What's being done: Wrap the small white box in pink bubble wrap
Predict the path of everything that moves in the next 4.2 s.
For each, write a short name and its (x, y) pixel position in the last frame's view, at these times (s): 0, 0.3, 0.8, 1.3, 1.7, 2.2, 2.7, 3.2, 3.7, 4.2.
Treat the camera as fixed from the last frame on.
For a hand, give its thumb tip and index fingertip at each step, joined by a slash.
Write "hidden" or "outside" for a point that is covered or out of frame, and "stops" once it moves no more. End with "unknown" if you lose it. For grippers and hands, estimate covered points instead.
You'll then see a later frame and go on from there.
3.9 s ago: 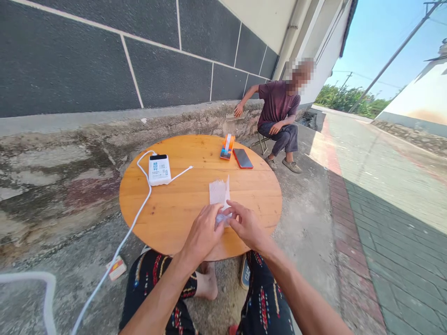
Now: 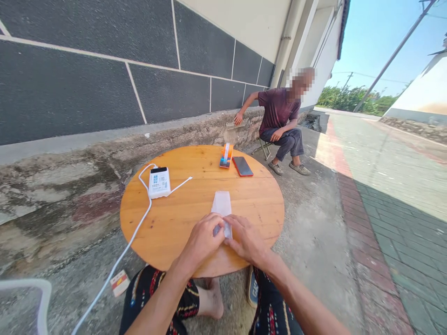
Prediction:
small white box with red print: (222, 231) (222, 238) (221, 242) (221, 248) (221, 248) (222, 244) (220, 237) (221, 230) (219, 218) (217, 233)
pink bubble wrap sheet: (222, 210) (221, 217) (221, 224) (219, 228) (220, 228) (221, 226) (220, 226) (221, 223) (219, 217) (217, 232)
left hand: (219, 230)/(223, 233) (219, 237)/(224, 240) (220, 231)/(221, 237) (220, 248)/(224, 254) (220, 246)/(223, 252) (222, 231)/(220, 236) (224, 221)/(215, 228) (219, 230)/(219, 221) (216, 207)/(214, 218) (211, 220)/(208, 235)
right hand: (227, 239)/(222, 220) (229, 245)/(221, 230) (226, 245)/(221, 234) (228, 266)/(226, 232) (223, 264)/(219, 235) (221, 242)/(219, 233) (220, 251)/(220, 228) (220, 240)/(221, 229) (222, 216)/(223, 209) (220, 244)/(220, 224)

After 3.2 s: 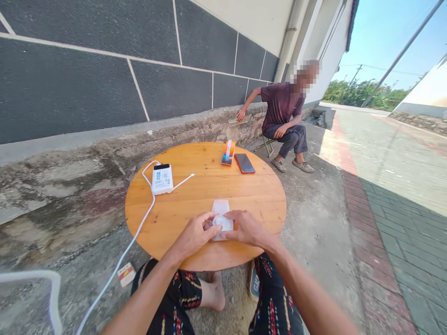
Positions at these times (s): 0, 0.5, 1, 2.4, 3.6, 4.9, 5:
small white box with red print: (223, 225) (220, 213) (218, 228) (216, 233) stops
pink bubble wrap sheet: (222, 219) (220, 212) (218, 227) (217, 230) stops
left hand: (221, 225)/(221, 217) (217, 203)/(215, 213) (213, 216)/(210, 230) (214, 238)/(219, 234) (214, 239)/(217, 235) (215, 236)/(217, 231) (214, 236)/(218, 231)
right hand: (222, 235)/(223, 225) (224, 212)/(225, 205) (221, 239)/(221, 220) (222, 218)/(221, 219) (217, 212)/(216, 205) (220, 216)/(213, 210) (219, 217)/(212, 211)

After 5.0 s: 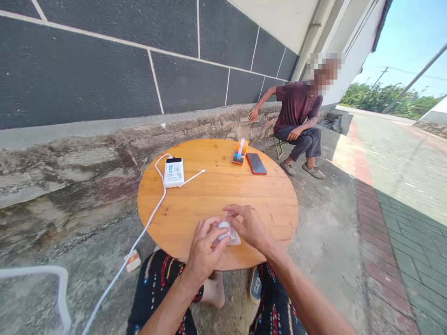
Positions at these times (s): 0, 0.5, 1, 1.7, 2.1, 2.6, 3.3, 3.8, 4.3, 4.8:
small white box with red print: (228, 233) (226, 234) (222, 233) (227, 233) (227, 233) (225, 222) stops
pink bubble wrap sheet: (228, 233) (227, 234) (221, 234) (227, 233) (227, 233) (225, 223) stops
left hand: (224, 236)/(228, 231) (224, 237)/(225, 227) (226, 236)/(222, 220) (225, 237)/(224, 221) (225, 238)/(224, 221) (221, 233)/(214, 210) (211, 235)/(209, 211) (211, 236)/(210, 211) stops
right hand: (230, 217)/(223, 211) (232, 223)/(223, 216) (238, 241)/(224, 234) (231, 246)/(235, 209) (229, 242)/(230, 216) (230, 235)/(238, 206) (235, 240)/(241, 212) (236, 236)/(241, 210) (238, 237)/(238, 214) (239, 234)/(238, 213)

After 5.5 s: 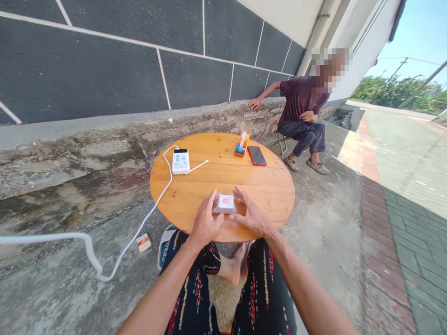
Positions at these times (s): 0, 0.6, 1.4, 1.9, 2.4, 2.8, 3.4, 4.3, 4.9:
left hand: (220, 215)/(218, 191) (220, 211)/(219, 191) (220, 210)/(221, 192) (220, 209)/(219, 190) (211, 215)/(211, 192) (210, 213)/(211, 193) (215, 213)/(217, 197) (219, 203)/(221, 197) (217, 206)/(219, 197)
right hand: (231, 217)/(237, 189) (229, 212)/(232, 190) (231, 212)/(233, 190) (232, 208)/(232, 190) (230, 213)/(235, 188) (231, 213)/(234, 188) (230, 214)/(233, 190) (229, 194)/(226, 196) (228, 183)/(228, 187)

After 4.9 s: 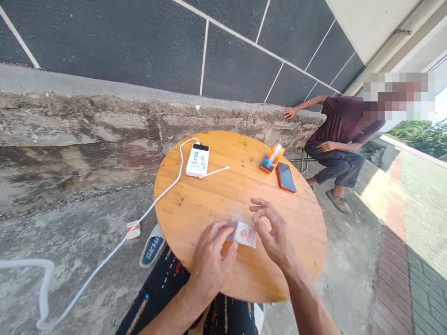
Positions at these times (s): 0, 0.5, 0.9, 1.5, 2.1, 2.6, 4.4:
small white box with red print: (244, 234) (245, 245) (252, 240) (256, 232) hidden hidden (261, 229)
pink bubble wrap sheet: (242, 232) (247, 236) (255, 219) (255, 215) (261, 220) (251, 218) (256, 231)
left hand: (232, 242)/(237, 229) (238, 256)/(242, 226) (239, 248)/(249, 220) (244, 242)/(253, 221) (254, 247)/(250, 220) (257, 193)/(255, 190) (239, 248)/(239, 236)
right hand: (256, 217)/(254, 222) (265, 206)/(263, 211) (281, 178)/(279, 184) unknown

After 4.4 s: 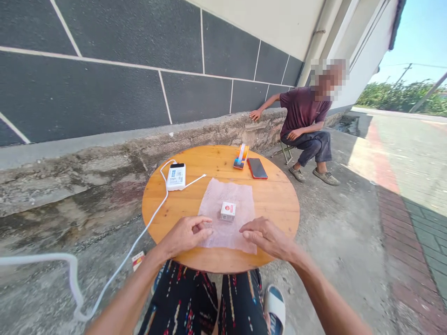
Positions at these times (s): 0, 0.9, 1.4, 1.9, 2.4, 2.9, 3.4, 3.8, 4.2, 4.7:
small white box with red print: (228, 211) (233, 207) (270, 213) (270, 213) (270, 213) (270, 213) (270, 213) (270, 212) (273, 214) (229, 207)
left hand: (210, 229)/(214, 223) (223, 248)/(229, 249) (223, 249)/(229, 248) (218, 215)/(222, 204) (216, 215)/(218, 207) (215, 217)/(214, 215) (214, 218)/(213, 215) (210, 222)/(212, 218) (212, 240)/(218, 238) (211, 240)/(215, 239)
right hand: (245, 231)/(244, 236) (239, 214)/(235, 198) (277, 218)/(272, 201) (228, 218)/(226, 205) (230, 222)/(224, 215) (231, 228)/(224, 218) (237, 236)/(232, 225) (272, 227)/(270, 215) (271, 219)/(274, 204) (228, 213)/(229, 199)

